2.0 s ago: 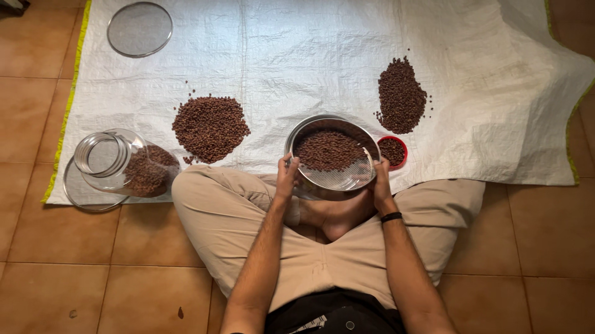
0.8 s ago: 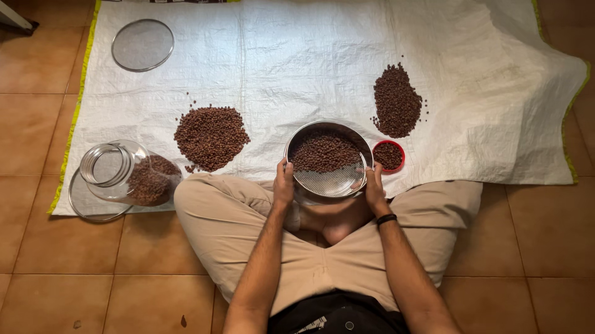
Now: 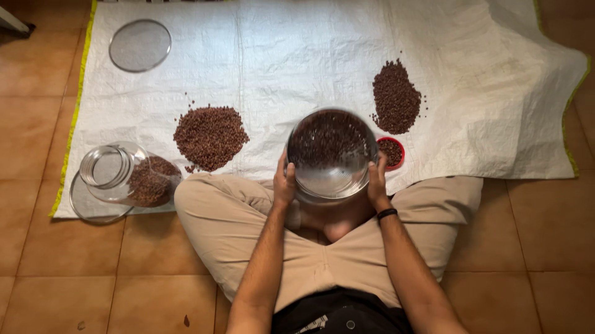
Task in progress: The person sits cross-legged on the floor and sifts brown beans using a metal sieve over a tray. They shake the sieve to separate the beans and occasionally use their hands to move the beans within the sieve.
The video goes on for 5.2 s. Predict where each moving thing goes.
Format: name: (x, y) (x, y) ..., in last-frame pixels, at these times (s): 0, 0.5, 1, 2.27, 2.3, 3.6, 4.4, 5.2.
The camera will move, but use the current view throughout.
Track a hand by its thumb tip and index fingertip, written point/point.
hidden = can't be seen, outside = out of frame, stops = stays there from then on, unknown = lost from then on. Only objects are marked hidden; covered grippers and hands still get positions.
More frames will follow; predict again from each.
round metal sieve with brown beans: (331, 154) (332, 150) (335, 151) (328, 161) (328, 160) (352, 157) (333, 162) (346, 180)
left hand: (290, 166)/(286, 150) (290, 164)/(285, 149) (294, 167)/(287, 150) (289, 167)/(286, 160) (289, 167)/(286, 159) (298, 169)/(302, 156) (303, 181)/(294, 163) (307, 187)/(303, 168)
right hand: (372, 164)/(374, 153) (375, 162)/(374, 151) (377, 163)/(380, 152) (368, 169)/(365, 163) (368, 168)/(366, 163) (393, 163)/(382, 154) (368, 168)/(381, 151) (346, 161)/(343, 147)

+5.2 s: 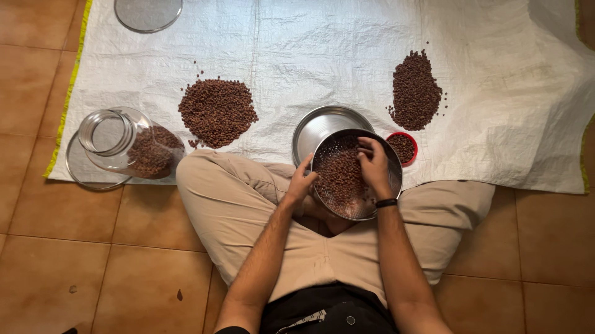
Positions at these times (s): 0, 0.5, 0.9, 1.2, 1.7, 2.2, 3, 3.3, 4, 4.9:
round metal sieve with brown beans: (356, 173) (349, 171) (346, 169) (345, 167) (344, 170) (347, 169) (348, 169) (348, 169) (349, 169) (355, 168)
left hand: (315, 176)/(313, 155) (309, 171)/(308, 149) (306, 170)/(305, 148) (305, 169)/(305, 148) (306, 168)/(305, 147) (307, 168)/(306, 146) (310, 163)/(308, 146) (310, 162)/(308, 146) (311, 162)/(309, 146) (315, 161)/(312, 145)
right hand: (360, 154)/(359, 139) (321, 177)/(321, 152) (358, 181)/(358, 159) (316, 186)/(316, 161) (362, 197)/(357, 191) (332, 164)/(329, 146) (357, 179)/(353, 166) (339, 195)/(344, 169) (360, 196)/(361, 189) (317, 179)/(318, 156)

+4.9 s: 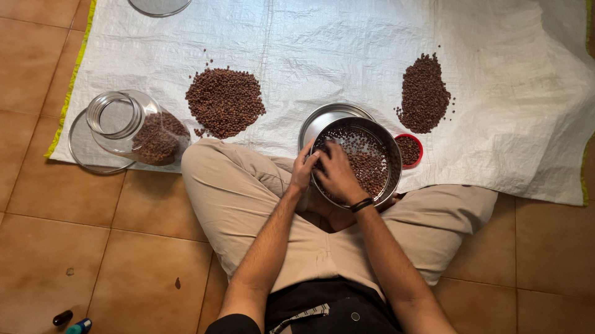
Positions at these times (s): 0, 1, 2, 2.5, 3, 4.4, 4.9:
right hand: (317, 172)/(319, 149) (325, 183)/(319, 167) (331, 192)/(325, 191) (375, 159)/(382, 141) (322, 185)/(316, 166) (345, 188)/(346, 187) (361, 149)/(366, 136)

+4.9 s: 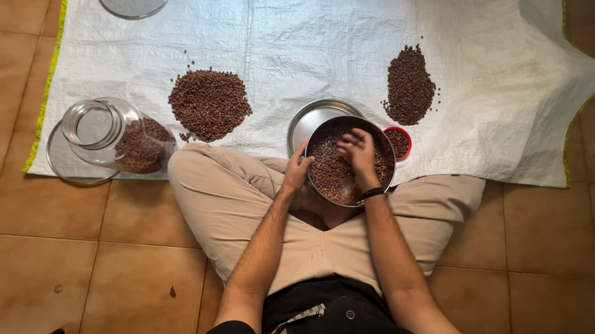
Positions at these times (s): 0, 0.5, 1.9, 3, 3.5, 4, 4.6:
right hand: (349, 144)/(354, 130) (318, 161)/(318, 140) (335, 175)/(327, 171) (360, 140)/(359, 132) (336, 174)/(329, 176) (329, 145)/(327, 133) (361, 162)/(363, 163)

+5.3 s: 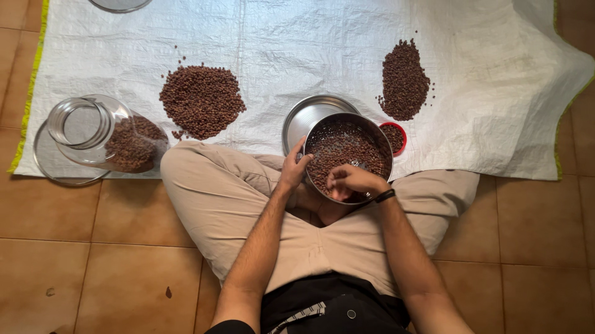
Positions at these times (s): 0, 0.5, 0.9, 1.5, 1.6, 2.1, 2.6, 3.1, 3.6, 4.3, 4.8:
right hand: (333, 183)/(329, 186) (359, 137)/(365, 124) (328, 181)/(311, 164) (319, 173)/(326, 145) (314, 180)/(311, 157) (363, 187)/(356, 172) (341, 165)/(357, 141) (340, 178)/(331, 169) (326, 148)/(339, 125) (374, 167)/(366, 159) (354, 175)/(361, 174)

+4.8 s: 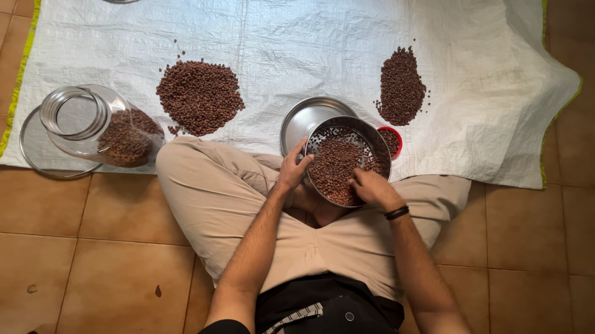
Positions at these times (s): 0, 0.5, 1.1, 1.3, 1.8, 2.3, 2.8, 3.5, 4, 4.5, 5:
round metal sieve with brown beans: (347, 161) (348, 161) (347, 162) (347, 162) (347, 163) (327, 153) (354, 152) (340, 151) (347, 149) (321, 143) (328, 140)
left hand: (311, 156)/(305, 137) (312, 156)/(306, 137) (312, 156)/(306, 138) (311, 156)/(305, 138) (311, 156)/(305, 138) (282, 145)/(290, 138) (292, 153)/(302, 139) (278, 142)/(288, 135) (285, 145)/(293, 136) (278, 143)/(277, 135) (283, 154)/(277, 130)
right hand: (350, 179)/(356, 178) (340, 155)/(340, 143) (364, 151)/(366, 140) (329, 163)/(334, 142) (394, 164)/(405, 153) (368, 162)/(370, 146) (395, 154)/(381, 145) (383, 152)/(365, 148) (391, 155)/(372, 144) (365, 154)/(360, 148) (371, 160)/(370, 145)

